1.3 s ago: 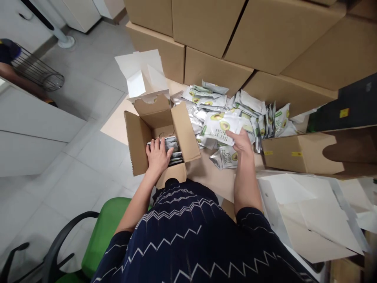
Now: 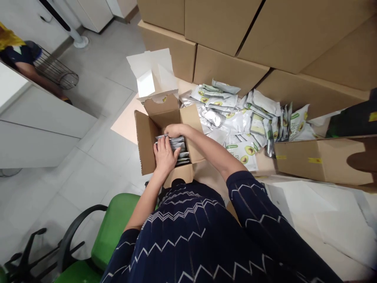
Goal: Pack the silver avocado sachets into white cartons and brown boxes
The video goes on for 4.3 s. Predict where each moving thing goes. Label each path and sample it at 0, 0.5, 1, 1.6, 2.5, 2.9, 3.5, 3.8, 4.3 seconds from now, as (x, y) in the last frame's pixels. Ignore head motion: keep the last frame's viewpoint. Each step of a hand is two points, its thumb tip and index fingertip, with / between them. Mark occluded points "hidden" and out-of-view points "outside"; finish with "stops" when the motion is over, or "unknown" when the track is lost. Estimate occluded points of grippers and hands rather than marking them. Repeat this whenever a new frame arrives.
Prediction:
avocado-print sachet: hidden hidden (213, 142) (221, 136) (176, 107) (167, 131) (172, 138) (174, 139) hidden
right hand: (169, 138)/(168, 138) (184, 115)/(181, 111) (214, 149)/(211, 137) (230, 133)/(228, 134) (182, 97)/(180, 95) (158, 127)/(158, 127) (165, 139)/(163, 139) (165, 134)/(162, 134) (214, 140)/(223, 134)

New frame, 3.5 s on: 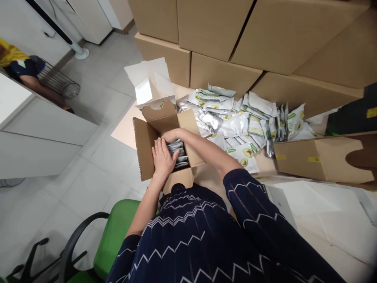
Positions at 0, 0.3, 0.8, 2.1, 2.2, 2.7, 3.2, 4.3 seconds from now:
avocado-print sachet: hidden hidden (212, 144) (160, 127) (162, 129) (164, 138) (169, 141) hidden
right hand: (164, 144)/(162, 144) (163, 139)/(161, 139) (213, 143)/(222, 136) (164, 125)/(160, 124) (164, 125)/(161, 126) (167, 139)/(163, 139) (165, 143)/(166, 143) (212, 127)/(212, 122)

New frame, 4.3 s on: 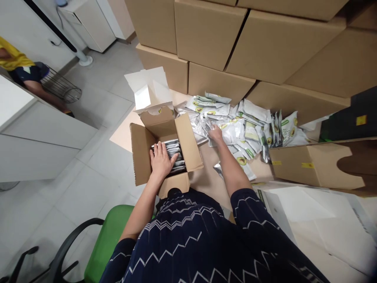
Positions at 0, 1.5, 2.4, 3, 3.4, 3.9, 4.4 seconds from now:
silver spouted pouch: (206, 126) (167, 141) (168, 146) (168, 142) stops
silver foil pouch: hidden hidden hidden (199, 128) (199, 136) (225, 108) (160, 134)
right hand: (209, 133)/(209, 128) (165, 143)/(166, 142) (162, 145)/(163, 143) (202, 136)/(202, 127) (204, 136)/(201, 134) (233, 116)/(231, 115) (163, 132)/(158, 130)

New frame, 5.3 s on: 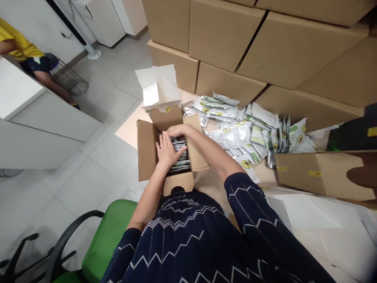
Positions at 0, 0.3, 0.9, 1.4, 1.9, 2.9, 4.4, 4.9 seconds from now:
silver spouted pouch: hidden hidden hidden (213, 134) (214, 103) (176, 139) hidden hidden

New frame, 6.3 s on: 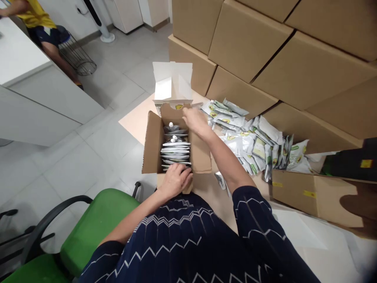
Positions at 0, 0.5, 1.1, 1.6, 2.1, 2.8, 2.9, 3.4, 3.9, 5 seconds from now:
brown cardboard box: (176, 148) (175, 149) (177, 157) (175, 158) (177, 153) (177, 151) (178, 151) (178, 151) (180, 155) (156, 143)
left hand: (190, 175)/(191, 168) (177, 180)/(182, 173) (152, 180)/(133, 170) (159, 184)/(129, 171) (160, 178)/(159, 164) unknown
right hand: (182, 119)/(182, 116) (202, 133)/(202, 131) (211, 165)/(211, 153) (212, 166)/(199, 160) (208, 168)/(199, 159) (203, 158)/(210, 136) (203, 158)/(209, 135) (198, 151)/(206, 123) (202, 154)/(199, 143) (184, 101)/(184, 101)

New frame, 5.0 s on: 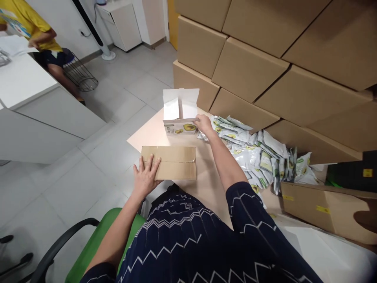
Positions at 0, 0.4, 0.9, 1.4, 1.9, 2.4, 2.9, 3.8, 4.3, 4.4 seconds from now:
brown cardboard box: (168, 163) (167, 149) (173, 117) (181, 107) stops
white avocado-print carton: (181, 114) (204, 96) (272, 143) (222, 151) (202, 152) (209, 160) (203, 163) (194, 163) (197, 168) (196, 167)
left hand: (162, 178)/(159, 158) (162, 163)/(159, 144) (168, 125)/(169, 106) (179, 115)/(177, 96) (191, 155)/(193, 148) (200, 156)/(190, 158) (200, 158)/(194, 158) (177, 176)/(182, 171) (189, 187)/(188, 188) (189, 187)/(189, 188)
right hand: (194, 121)/(193, 121) (239, 118)/(238, 119) (291, 188)/(293, 194) (244, 187)/(243, 184) (221, 175)/(216, 172) (230, 170)/(222, 166) (236, 169)/(225, 162) (207, 164)/(214, 146) (202, 148)/(204, 145) (200, 147)/(203, 145)

